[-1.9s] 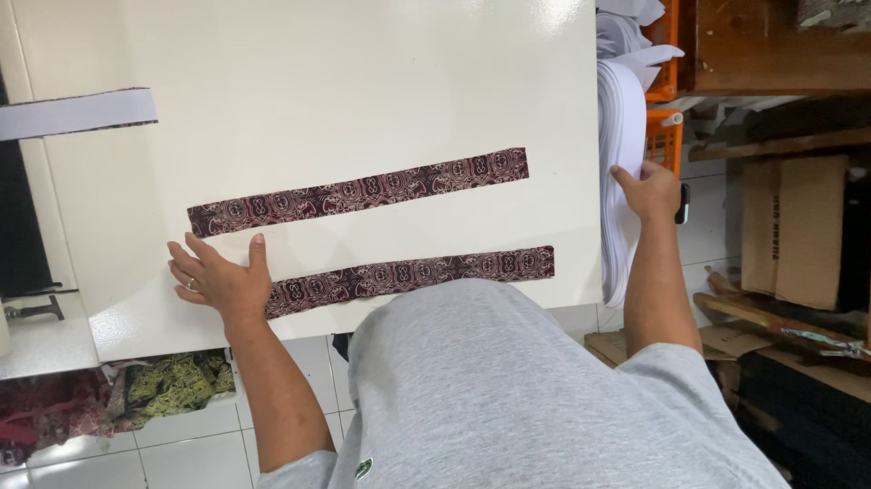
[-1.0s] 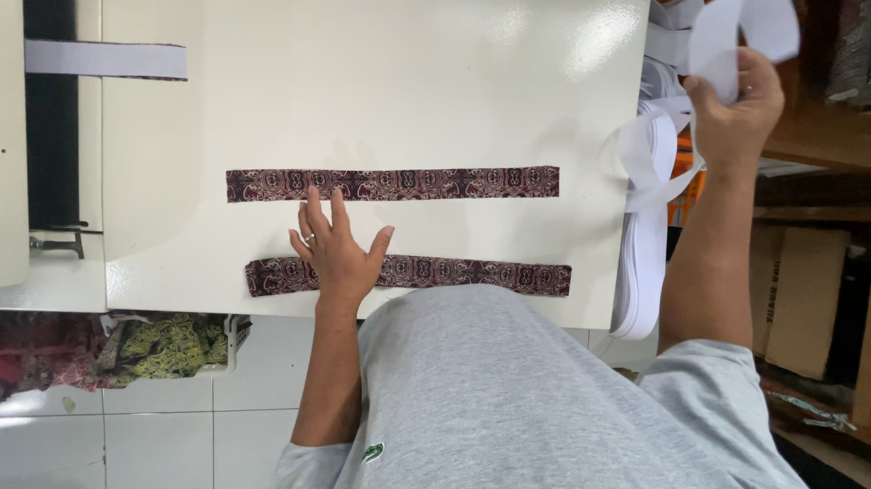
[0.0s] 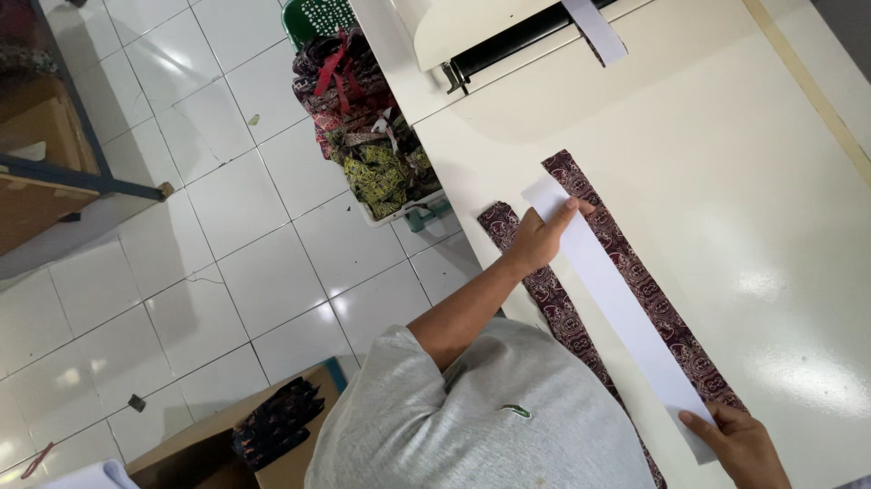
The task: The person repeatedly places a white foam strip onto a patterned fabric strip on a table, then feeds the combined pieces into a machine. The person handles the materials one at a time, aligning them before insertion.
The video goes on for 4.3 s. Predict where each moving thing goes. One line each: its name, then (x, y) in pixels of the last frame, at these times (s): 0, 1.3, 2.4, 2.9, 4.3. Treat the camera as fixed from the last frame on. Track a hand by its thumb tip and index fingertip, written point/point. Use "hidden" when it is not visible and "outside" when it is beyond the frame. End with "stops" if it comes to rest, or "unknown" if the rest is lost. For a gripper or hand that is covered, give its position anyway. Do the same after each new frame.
white foam strip: (622, 315) (641, 286) (642, 289) (638, 280) (646, 279)
left hand: (572, 200)/(591, 213) (549, 163)/(539, 158) (546, 166)/(544, 166) (560, 182)/(543, 163) (572, 186)/(547, 153)
right hand: (686, 415)/(686, 414) (746, 414)/(744, 416) (740, 417)/(753, 426) (735, 417)/(746, 422) (748, 420)/(757, 427)

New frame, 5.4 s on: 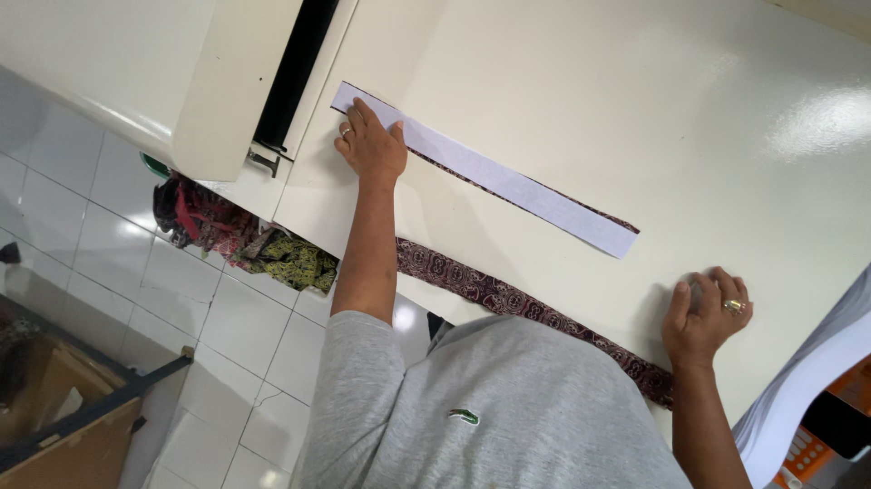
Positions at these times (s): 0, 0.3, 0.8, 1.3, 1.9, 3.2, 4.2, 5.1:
maroon patterned fabric strip: (479, 186) (451, 138) (422, 112) (418, 108) (369, 111) (412, 91) (401, 66) (386, 56)
white foam strip: (483, 171) (454, 131) (427, 116) (419, 107) (374, 98) (411, 105) (394, 87) (377, 77)
left hand: (398, 127)/(357, 104) (366, 86)/(332, 71) (346, 65)/(319, 57) (389, 94)/(354, 82) (404, 187)/(383, 176) (391, 96)/(396, 100) (411, 105)/(380, 100) (465, 130)/(424, 95)
right hand: (683, 286)/(693, 283) (685, 273)/(695, 273) (692, 265)/(702, 265) (650, 238)/(662, 236) (500, 170)/(513, 166) (536, 154)/(543, 166) (510, 134)/(518, 153) (492, 134)/(502, 148)

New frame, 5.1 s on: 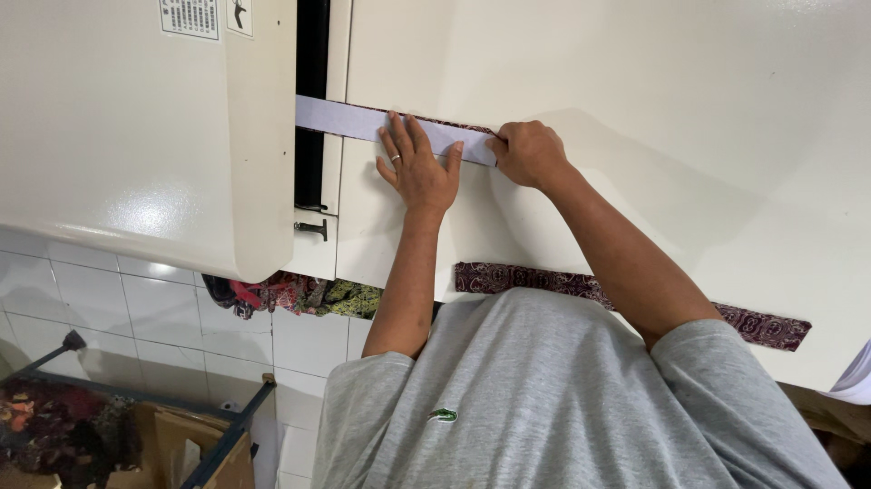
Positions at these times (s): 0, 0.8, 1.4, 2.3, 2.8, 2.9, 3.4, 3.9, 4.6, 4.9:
maroon patterned fabric strip: (354, 106) (328, 96) (315, 89) (324, 94) (315, 102) (314, 104) (348, 153) stops
white foam strip: (351, 121) (323, 110) (310, 104) (319, 108) (309, 117) (310, 119) (327, 148) stops
maroon patterned fabric strip: (599, 291) (599, 291) (599, 291) (599, 291) (599, 291) (599, 291) (599, 291) (616, 320) stops
left hand: (459, 144)/(406, 118) (435, 135)/(391, 112) (417, 148)/(386, 130) (434, 153)/(409, 125) (441, 157)/(404, 127) (442, 157)/(404, 127) (487, 208)/(462, 194) (483, 280)/(468, 277) (443, 272)/(436, 265) (439, 276)/(438, 272)
right hand: (490, 142)/(504, 152) (467, 140)/(472, 137) (452, 126)/(457, 139) (460, 130)/(477, 131) (763, 192)/(766, 199) (779, 209)/(780, 213) (768, 203)/(777, 211) (752, 205)/(759, 215) (710, 203)/(715, 208) (706, 205)/(711, 212)

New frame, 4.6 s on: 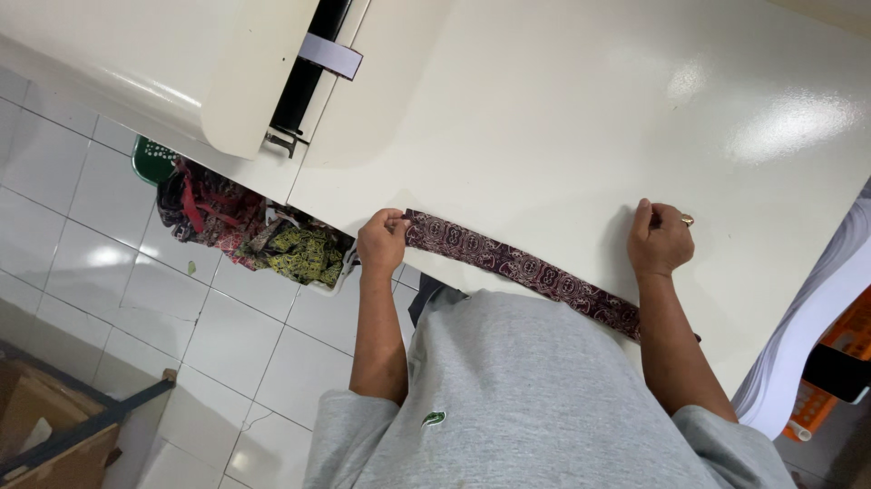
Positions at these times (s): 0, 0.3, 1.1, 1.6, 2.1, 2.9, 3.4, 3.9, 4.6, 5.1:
maroon patterned fabric strip: (551, 281) (555, 284) (548, 287) (550, 283) (540, 266) (560, 206) (583, 201) stops
white foam strip: hidden hidden hidden hidden hidden hidden (842, 285) (837, 281) outside (588, 239)
left hand: (406, 223)/(400, 217) (401, 225)/(401, 222) (419, 242)/(404, 220) (459, 270)/(453, 245) (412, 187)/(403, 186) (473, 190)/(430, 154) (457, 184)/(411, 156) (456, 194)/(413, 161) (473, 203)/(434, 167) (620, 292)/(632, 249)
right hand: (647, 203)/(651, 211) (644, 203)/(647, 212) (638, 212)/(642, 221) (590, 225)/(605, 213) (625, 313)/(627, 318) (649, 268)/(695, 251) (806, 281)/(831, 285) (838, 284)/(843, 293) outside (624, 271)/(656, 255)

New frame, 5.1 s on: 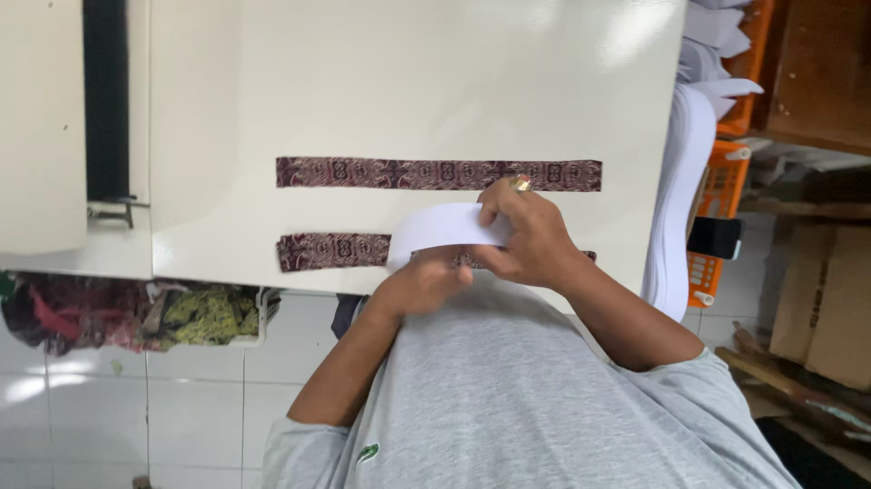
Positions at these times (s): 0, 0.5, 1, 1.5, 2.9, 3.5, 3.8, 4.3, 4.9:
maroon patterned fabric strip: (440, 174) (440, 174) (440, 174) (440, 174) (440, 174) (419, 186) (399, 180) (321, 155) (232, 119)
white foam strip: (429, 224) (411, 226) (431, 181) (438, 181) (432, 174) (420, 174) (405, 168) (332, 144) (255, 119)
left hand: (466, 270)/(480, 215) (281, 208)/(289, 206) (291, 173)/(278, 175) (277, 182)/(263, 182) (314, 181)/(282, 177) (329, 181)/(268, 174) (311, 172)/(253, 162) (231, 139)/(181, 133) (148, 87)/(99, 102)
right hand: (477, 240)/(494, 216) (546, 249)/(548, 238) (577, 183)/(587, 167) (582, 177)/(598, 157) (586, 170)/(605, 161) (603, 160)/(615, 162) (610, 172)/(619, 172) stops

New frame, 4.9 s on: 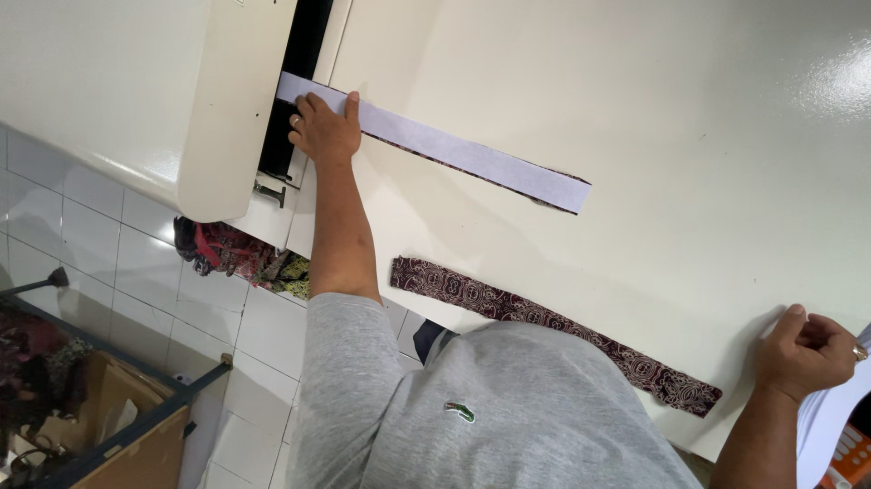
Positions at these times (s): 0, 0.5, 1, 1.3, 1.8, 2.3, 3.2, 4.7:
maroon patterned fabric strip: (425, 158) (413, 155) (398, 174) (367, 153) (341, 147) (345, 110) (336, 100) (296, 132)
white foam strip: (430, 143) (417, 138) (402, 153) (374, 133) (352, 125) (345, 118) (332, 109) (293, 116)
left hand: (354, 96)/(307, 96) (359, 100)/(305, 96) (442, 205)/(426, 198) (428, 212)/(415, 205) (385, 137)/(398, 142) (361, 116)/(363, 122) (456, 152)/(397, 121) (465, 207)/(410, 171)
right hand: (798, 323)/(801, 325) (804, 322)/(804, 324) (534, 193)/(543, 177) (512, 178)/(521, 173) (495, 166)/(506, 155) (490, 167)/(500, 155) (485, 157)/(496, 148) (697, 258)/(719, 256)

